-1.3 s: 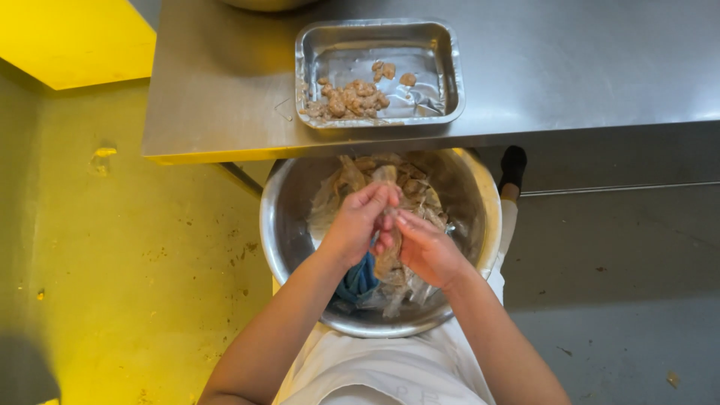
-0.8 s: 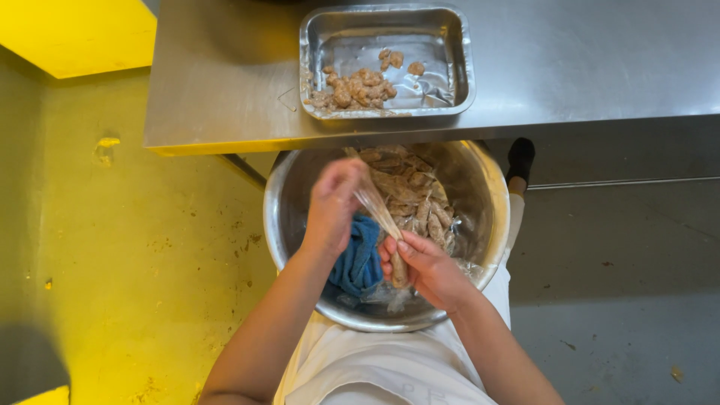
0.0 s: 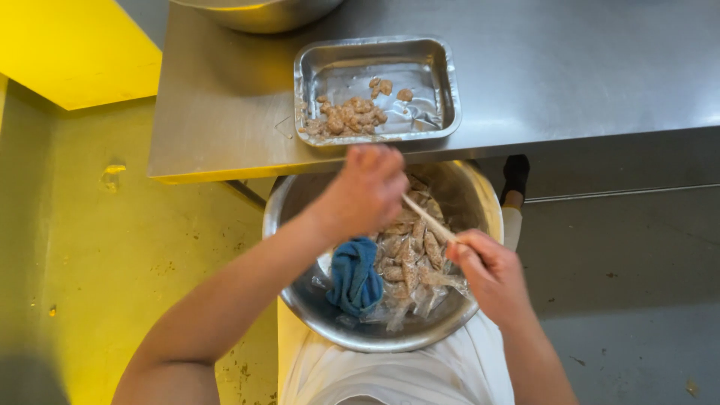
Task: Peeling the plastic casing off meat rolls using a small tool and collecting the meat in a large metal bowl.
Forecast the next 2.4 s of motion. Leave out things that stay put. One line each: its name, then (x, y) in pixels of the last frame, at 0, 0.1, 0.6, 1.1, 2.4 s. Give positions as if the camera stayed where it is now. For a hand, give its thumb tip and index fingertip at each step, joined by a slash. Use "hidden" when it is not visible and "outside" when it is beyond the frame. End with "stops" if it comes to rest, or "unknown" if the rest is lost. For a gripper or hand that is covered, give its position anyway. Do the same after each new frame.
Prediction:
meat roll in clear plastic casing: (444, 233) (480, 232) (386, 230) (383, 249) (402, 274)
left hand: (392, 201)/(393, 188) (351, 135)/(345, 131) (377, 246)/(365, 202) (383, 239)/(387, 235) (390, 273)/(397, 271)
right hand: (458, 245)/(448, 259) (503, 252)/(487, 265) (402, 242)/(400, 243) (384, 255)/(382, 249) (408, 271)/(398, 266)

